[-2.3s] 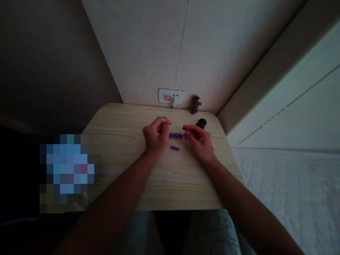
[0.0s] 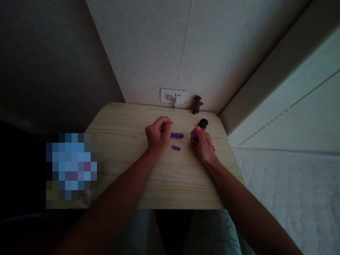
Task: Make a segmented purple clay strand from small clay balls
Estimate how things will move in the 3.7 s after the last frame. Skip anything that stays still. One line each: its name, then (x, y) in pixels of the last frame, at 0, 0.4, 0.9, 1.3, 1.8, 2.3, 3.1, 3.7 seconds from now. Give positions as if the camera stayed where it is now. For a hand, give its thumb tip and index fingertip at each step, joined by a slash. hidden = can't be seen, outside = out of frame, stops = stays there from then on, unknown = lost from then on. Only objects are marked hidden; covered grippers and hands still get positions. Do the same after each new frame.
small purple clay ball: (194, 135) (190, 129) (189, 133) (191, 132) hidden hidden (198, 138) (197, 137)
right hand: (195, 126)/(192, 138) (189, 129)/(187, 126) (183, 134)/(190, 136) (185, 133)/(186, 131) (190, 128)/(189, 131) (194, 127)/(195, 131) (195, 126)/(198, 141) (195, 128)/(195, 134)

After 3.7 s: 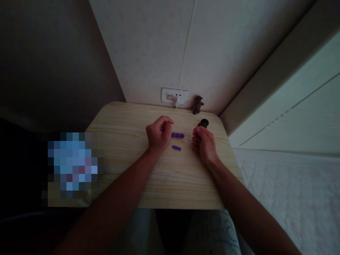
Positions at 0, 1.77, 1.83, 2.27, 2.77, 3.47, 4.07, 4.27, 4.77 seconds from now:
long segmented purple clay strand: (176, 135) (177, 135) (177, 135) (175, 128) (175, 126) (178, 127) stops
small purple clay ball: (198, 137) hidden hidden (192, 133) (189, 131) (191, 128) (189, 129) stops
left hand: (168, 123)/(173, 125) (182, 136)/(181, 130) (182, 137)/(181, 130) (181, 129)/(181, 126) (180, 128)/(181, 124) (182, 130)/(184, 127) stops

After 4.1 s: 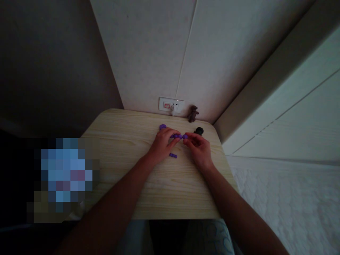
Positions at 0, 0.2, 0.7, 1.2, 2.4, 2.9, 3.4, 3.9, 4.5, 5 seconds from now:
left hand: (179, 138)/(180, 135) (179, 138)/(180, 136) (179, 138)/(180, 136) (179, 138)/(180, 136) (180, 140)/(180, 137) (179, 140)/(181, 138) (180, 140)/(181, 138) (179, 140)/(180, 137) (178, 142)/(180, 138) (164, 132)/(169, 127)

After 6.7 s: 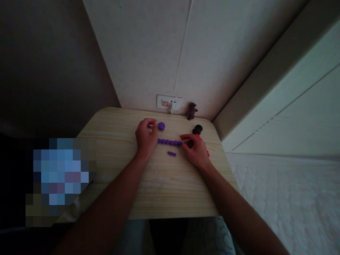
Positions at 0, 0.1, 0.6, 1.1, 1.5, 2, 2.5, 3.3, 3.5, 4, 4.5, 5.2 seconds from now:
purple clay lump: (161, 126) (161, 126) (160, 123) (171, 123) (169, 127) (172, 129) (173, 132) (173, 130) (175, 131) (153, 117) (155, 117) (151, 121)
small purple clay piece: hidden hidden hidden hidden hidden hidden hidden (183, 132) (185, 132) (184, 129) (189, 130) (189, 127)
left hand: (155, 125)/(156, 121) (158, 126)/(156, 120) (161, 126)/(158, 119) (174, 127)/(170, 122) (173, 129)/(170, 123) (175, 130)/(172, 127) (177, 135)/(173, 130) (176, 133)/(173, 129) (175, 132)/(172, 127) (151, 116)/(151, 114) (154, 115)/(152, 114) (155, 121)/(154, 117)
right hand: (183, 145)/(180, 138) (184, 144)/(180, 138) (185, 140)/(182, 137) (177, 136)/(178, 123) (171, 134)/(172, 129) (175, 134)/(179, 130) (176, 137)/(177, 132) (174, 139)/(177, 131) (176, 136)/(179, 132) (186, 125)/(180, 122) (191, 124)/(187, 126) (191, 123)/(185, 125)

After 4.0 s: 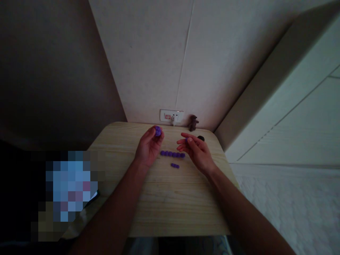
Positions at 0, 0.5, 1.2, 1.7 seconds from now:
purple clay lump: (158, 131) (159, 131) (155, 135) (155, 139)
left hand: (156, 130)/(156, 128) (158, 129)/(157, 128) (160, 134)/(158, 130) (158, 139)/(160, 132)
right hand: (188, 138)/(182, 135) (193, 136)/(189, 138) (193, 136)/(188, 138) (187, 141)/(183, 139)

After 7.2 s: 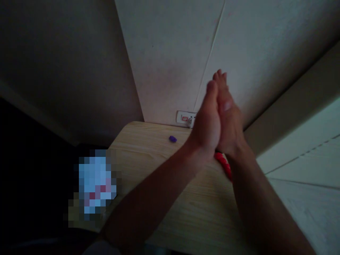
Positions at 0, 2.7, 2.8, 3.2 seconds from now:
left hand: (204, 92)/(231, 88) (185, 72)/(230, 66) (180, 71)/(228, 65) (224, 75)/(282, 73)
right hand: (222, 107)/(210, 73) (186, 154)/(180, 89) (178, 176)/(168, 98) (231, 118)/(226, 65)

